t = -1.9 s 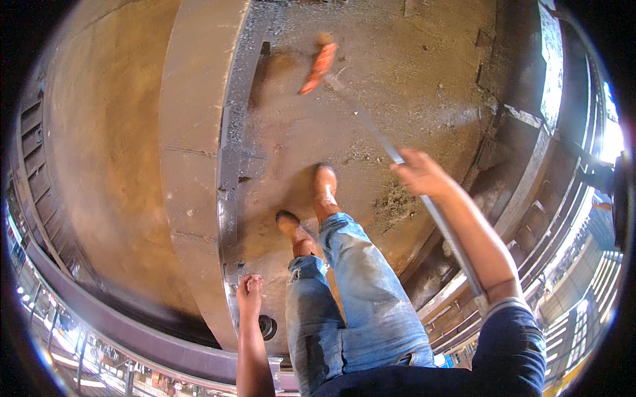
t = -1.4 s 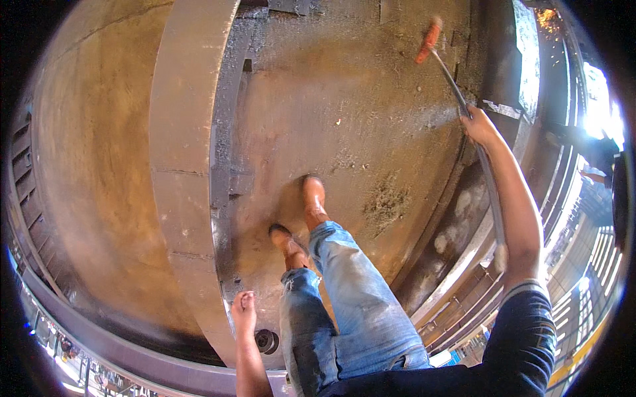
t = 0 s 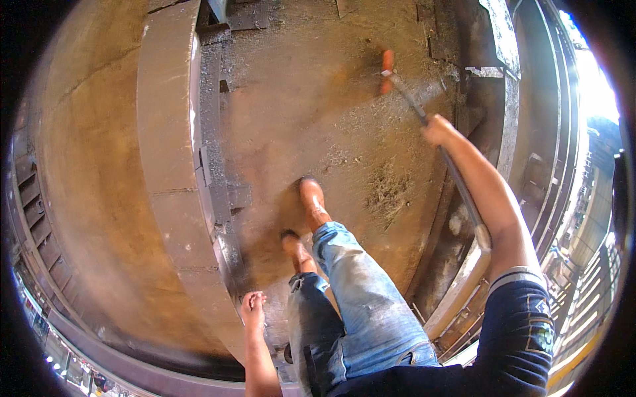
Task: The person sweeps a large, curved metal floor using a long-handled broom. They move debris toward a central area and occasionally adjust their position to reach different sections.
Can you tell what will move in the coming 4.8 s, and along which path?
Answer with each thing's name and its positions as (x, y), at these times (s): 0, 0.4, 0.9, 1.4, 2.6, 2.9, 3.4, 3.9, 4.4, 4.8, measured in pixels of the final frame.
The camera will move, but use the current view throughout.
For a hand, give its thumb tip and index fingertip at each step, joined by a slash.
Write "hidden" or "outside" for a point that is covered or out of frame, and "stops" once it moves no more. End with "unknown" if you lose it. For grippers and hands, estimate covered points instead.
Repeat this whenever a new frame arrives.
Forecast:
long-handled broom with orange head: (433, 131) (351, 268) (420, 179) (401, 324) (472, 207) (459, 234) (469, 253) (447, 296) (398, 313) (406, 333)
large clump of metal shavings: (389, 195) (389, 195) (389, 195) (389, 195) (430, 121) (434, 143) (366, 178) stops
left hand: (256, 296)/(259, 295) (263, 316)/(264, 315) (259, 328)/(257, 327) (402, 378)/(403, 374) (501, 313)/(487, 312) (513, 322)/(490, 323) (522, 328)/(511, 329) (484, 351)/(477, 349) (415, 358)/(415, 357) (423, 376)/(425, 376)
right hand: (417, 132)/(420, 127) (350, 270)/(349, 254) (421, 185)/(425, 181) (386, 302)/(386, 298) (432, 172)/(431, 172) (425, 220)/(424, 223) (433, 245)/(434, 251) (409, 288)/(412, 283) (372, 289)/(370, 285) (380, 310)/(379, 308)

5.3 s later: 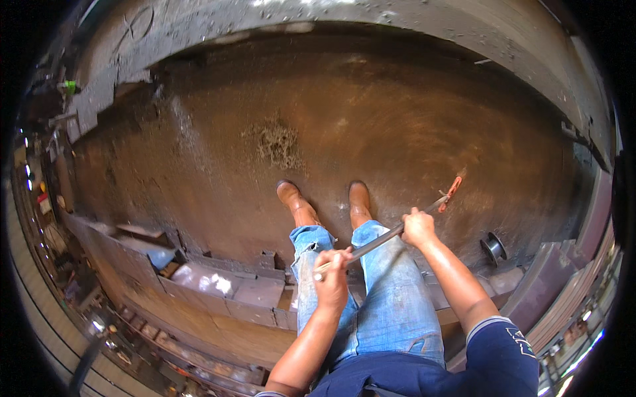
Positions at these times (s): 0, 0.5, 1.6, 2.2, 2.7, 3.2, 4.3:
long-handled broom with orange head: (390, 235) (243, 212) (205, 252) (187, 225) (179, 218) (158, 185) (169, 165)
large clump of metal shavings: (275, 144) (274, 132) (222, 200) (218, 196) (218, 196) (218, 196) (126, 182)
left hand: (339, 257)/(339, 263) (208, 279)/(220, 283) (219, 315)/(215, 315) (173, 286)/(165, 283) (156, 281)/(151, 274) (123, 238)/(111, 213) (167, 273)/(169, 270)
right hand: (402, 229)/(407, 225) (262, 180)/(264, 184) (220, 237)/(218, 229) (215, 212)/(213, 210) (208, 209)/(209, 204) (191, 170)/(195, 164) (166, 166)/(171, 161)

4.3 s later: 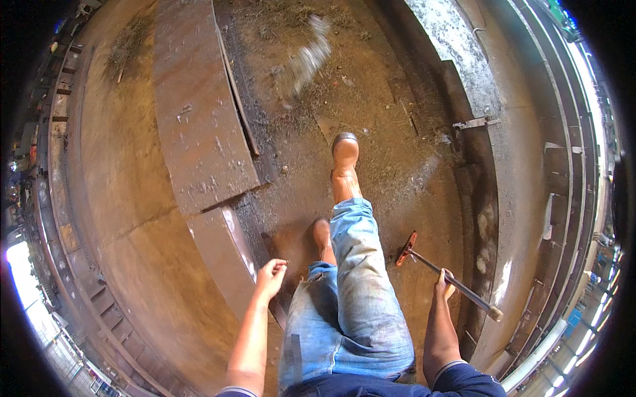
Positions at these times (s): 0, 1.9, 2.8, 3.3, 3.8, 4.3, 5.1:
long-handled broom with orange head: (444, 275) (410, 283) (367, 247) (392, 298) (422, 200) (441, 284) (434, 252)
large clump of metal shavings: (308, 60) (270, 10) stops
left hand: (282, 268)/(283, 265) (425, 329)/(410, 324) (387, 332)/(368, 326) (392, 303)/(393, 299) (460, 279)/(453, 276) (447, 279)/(446, 278) (444, 254)/(438, 249)
right hand: (443, 270)/(443, 271) (390, 259)/(388, 264) (346, 218)/(344, 224) (382, 294)/(386, 296) (384, 177)/(383, 181) (433, 282)/(435, 282) (417, 248)/(418, 251)

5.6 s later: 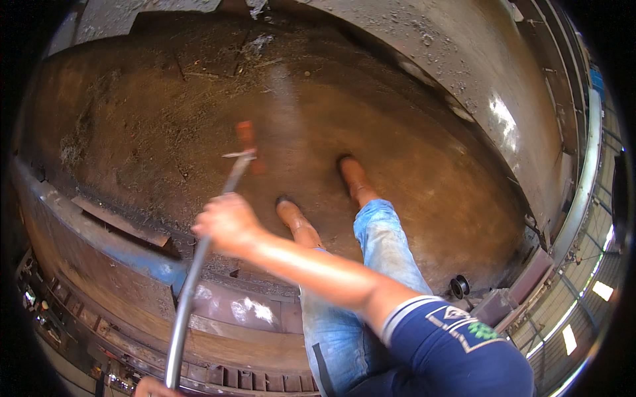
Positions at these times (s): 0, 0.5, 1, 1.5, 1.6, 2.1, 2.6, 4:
long-handled broom with orange head: (206, 241) (403, 158) (373, 194) (377, 149) (388, 177) (399, 179) (358, 185) (259, 159)
left hand: outside (419, 179)/(414, 194) (395, 381)/(379, 370) (412, 257)/(403, 267) (405, 282)/(398, 302) (416, 284)/(409, 303) (458, 329)/(436, 338) (141, 264)/(150, 277)
right hand: (212, 225)/(219, 225) (398, 141)/(401, 143) (356, 184)/(358, 186) (364, 127)/(373, 130) (373, 148)/(382, 152) (383, 156)/(390, 157) (330, 181)/(335, 177) (321, 15)/(339, 18)

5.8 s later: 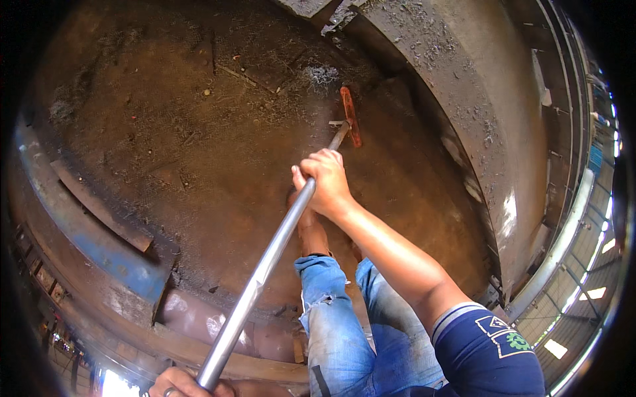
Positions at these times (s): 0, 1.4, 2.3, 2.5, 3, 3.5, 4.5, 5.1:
long-handled broom with orange head: (296, 210) (256, 189) (240, 260) (271, 218) (281, 191) (298, 246) (102, 308) (397, 289)
small clump of metal shavings: (321, 75) (285, 91) (245, 178) (266, 132) (289, 121) (87, 79) stops
left hand: outside (168, 386)/(186, 383) outside (209, 396)/(222, 388) (193, 353)/(212, 359) (202, 367)/(219, 361) unknown
right hand: (299, 167)/(308, 174) (263, 162)/(266, 162) (271, 209)/(268, 207) (305, 159)/(305, 159) (324, 140)/(316, 134) (329, 194)/(340, 195) (358, 237)/(363, 222) (402, 272)/(406, 253)

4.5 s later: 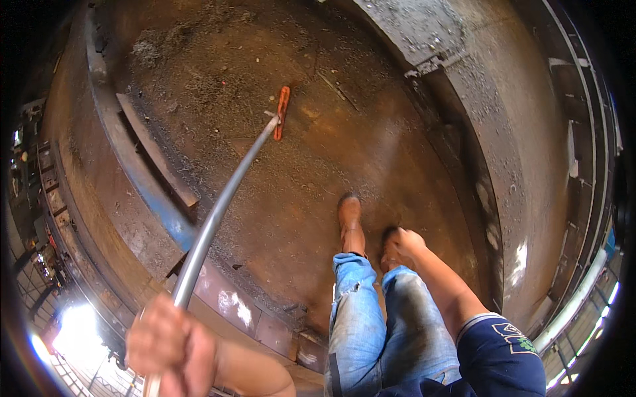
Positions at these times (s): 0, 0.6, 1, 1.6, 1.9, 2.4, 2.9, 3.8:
long-handled broom with orange head: (229, 194) (419, 289) (321, 250) (328, 297) (214, 247) (278, 263) (164, 219) (169, 149)
left hand: (171, 375)/(180, 365) (411, 312)/(405, 311) (310, 334)/(298, 334) (276, 319)/(273, 321) (205, 356)/(197, 355) (208, 282)/(210, 289) (114, 341)/(120, 340) (53, 237)/(64, 246)
right hand: (392, 243)/(398, 232) (421, 283)/(427, 267) (328, 222)/(328, 228) (339, 278)/(350, 277) (219, 210)/(224, 209) (306, 248)/(309, 245) (216, 191)/(217, 184) (219, 158)/(222, 152)

